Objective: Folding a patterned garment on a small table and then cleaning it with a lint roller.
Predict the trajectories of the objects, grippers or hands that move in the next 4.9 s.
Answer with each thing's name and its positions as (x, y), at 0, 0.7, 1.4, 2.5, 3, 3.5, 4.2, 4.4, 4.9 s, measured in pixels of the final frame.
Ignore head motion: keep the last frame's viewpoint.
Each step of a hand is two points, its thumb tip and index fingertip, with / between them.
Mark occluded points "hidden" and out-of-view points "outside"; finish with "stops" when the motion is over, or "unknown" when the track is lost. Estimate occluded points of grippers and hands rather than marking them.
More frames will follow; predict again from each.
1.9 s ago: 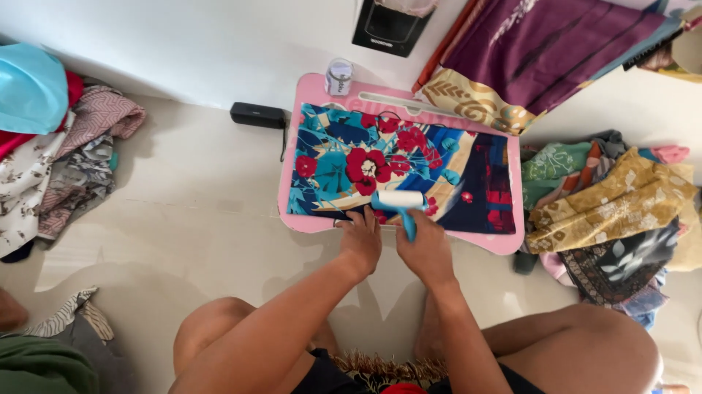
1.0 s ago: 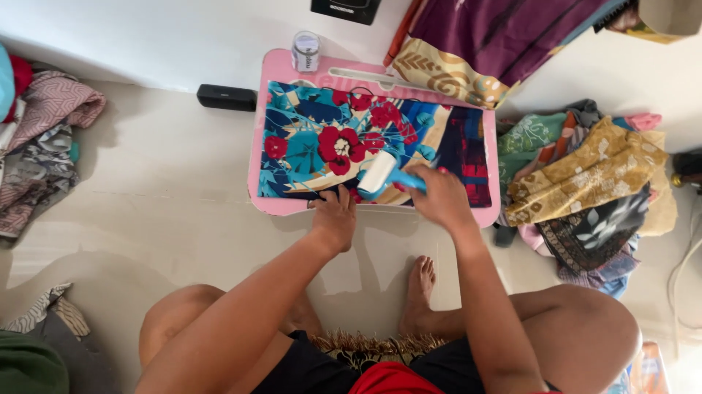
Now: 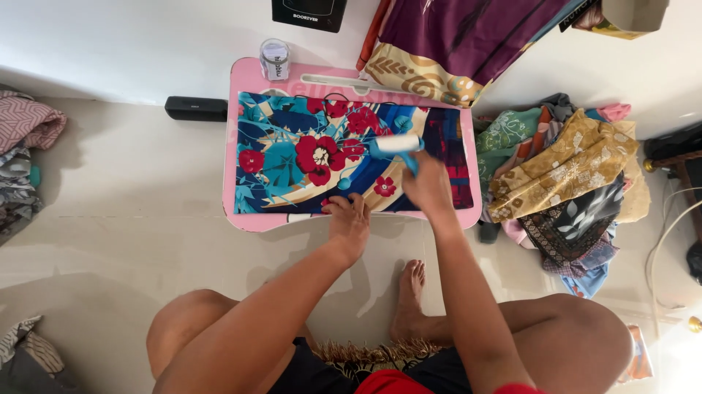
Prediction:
blue-handled lint roller: (399, 150) (427, 170) (448, 171) (388, 172) (255, 149) (306, 131) (348, 158) (328, 120) (340, 172)
left hand: (356, 219)/(358, 204) (359, 218)/(361, 205) (353, 225)/(360, 207) (355, 247)/(369, 226) (345, 222)/(358, 205) (343, 221)/(353, 199) (351, 214)/(353, 200) (351, 213)/(353, 197) (346, 228)/(348, 212)
right hand: (408, 170)/(408, 157) (432, 190)/(437, 178) (456, 186)/(460, 175) (415, 185)/(412, 168) (286, 156)/(276, 141) (328, 147)/(322, 129) (364, 174)/(365, 156) (338, 145)/(339, 130) (341, 189)/(348, 176)

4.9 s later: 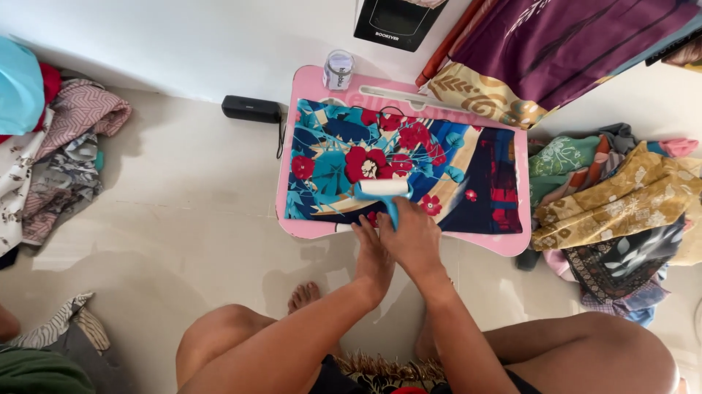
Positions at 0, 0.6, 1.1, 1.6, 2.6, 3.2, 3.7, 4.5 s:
blue-handled lint roller: (385, 195) (383, 190) (394, 130) (379, 177) (340, 146) (400, 210) (406, 131) (425, 140)
left hand: (384, 251)/(385, 233) (394, 255)/(397, 237) (400, 248)/(406, 234) (403, 251)/(404, 236) (392, 269)/(404, 251) (393, 271)/(404, 254) (397, 263)/(410, 249) (399, 247)/(406, 235)
right hand: (386, 213)/(392, 199) (386, 206)/(391, 194) (394, 149)/(400, 138) (382, 197)/(385, 184) (335, 174)/(345, 147) (401, 227)/(404, 209) (401, 160)/(409, 139) (425, 166)/(430, 150)

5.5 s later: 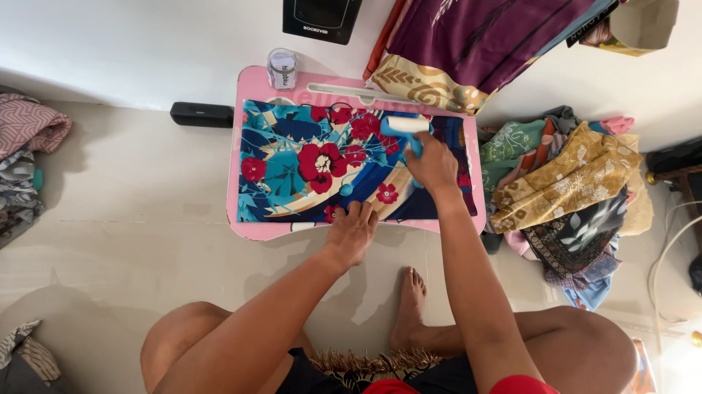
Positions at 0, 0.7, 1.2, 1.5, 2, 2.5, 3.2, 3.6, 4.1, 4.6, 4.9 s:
blue-handled lint roller: (407, 131) (443, 130) (468, 201) (421, 187) (262, 170) (358, 171) (256, 135) (286, 127) (282, 147) (312, 150) (325, 115)
left hand: (358, 244)/(368, 216) (360, 251)/(368, 215) (367, 232)/(370, 213) (357, 275)/(375, 257) (355, 257)/(360, 249) (350, 244)/(351, 238) (336, 220)/(335, 210) (331, 230)/(337, 210) (332, 233)/(339, 213) (351, 224)/(347, 212) (358, 226)/(349, 218)
right hand: (410, 155)/(414, 141) (449, 152)/(452, 139) (484, 222)/(484, 203) (449, 201)/(442, 182) (293, 178)/(280, 161) (384, 177)/(374, 162) (284, 145)/(270, 128) (292, 148)/(294, 132) (282, 166)/(290, 150) (306, 171)/(317, 156) (323, 139)/(333, 128)

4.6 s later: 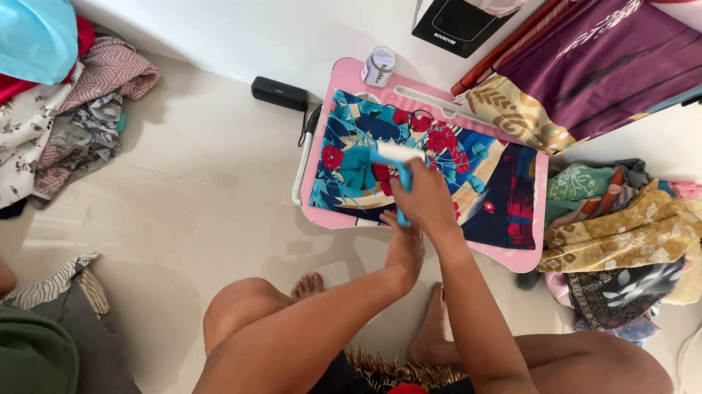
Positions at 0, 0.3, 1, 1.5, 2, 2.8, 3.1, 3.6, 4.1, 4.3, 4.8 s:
blue-handled lint roller: (400, 162) (416, 130) (433, 143) (439, 214) (452, 146) (467, 156) (465, 243) (492, 156) (511, 234) (519, 178) (525, 240)
left hand: (413, 241)/(409, 229) (418, 245)/(408, 234) (423, 254)/(419, 240) (425, 269)/(431, 257) (424, 264)/(432, 253) (414, 270)/(429, 253) (413, 270)/(427, 253) (413, 274)/(423, 252) (414, 280)/(419, 252) (415, 280)/(419, 251) (409, 277)/(417, 250)
right hand: (391, 182)/(401, 169) (409, 153)/(419, 144) (426, 165)/(434, 153) (439, 233)/(444, 220) (452, 166)/(457, 153) (466, 177)/(471, 166) (463, 266)/(468, 250) (493, 179)/(497, 165) (513, 256)/(517, 243) (519, 201)/(524, 190) (527, 267)/(531, 251)

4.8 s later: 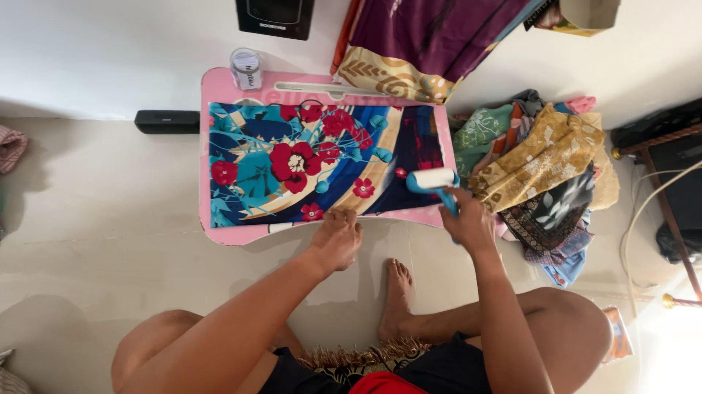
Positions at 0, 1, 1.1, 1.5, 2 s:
blue-handled lint roller: (435, 185) (412, 116) (414, 113) (480, 151) (661, 17)
right hand: (443, 208)/(444, 193) (421, 134)/(424, 119) (417, 133)/(422, 116) (502, 139)/(501, 135) (651, 51)/(676, 39)

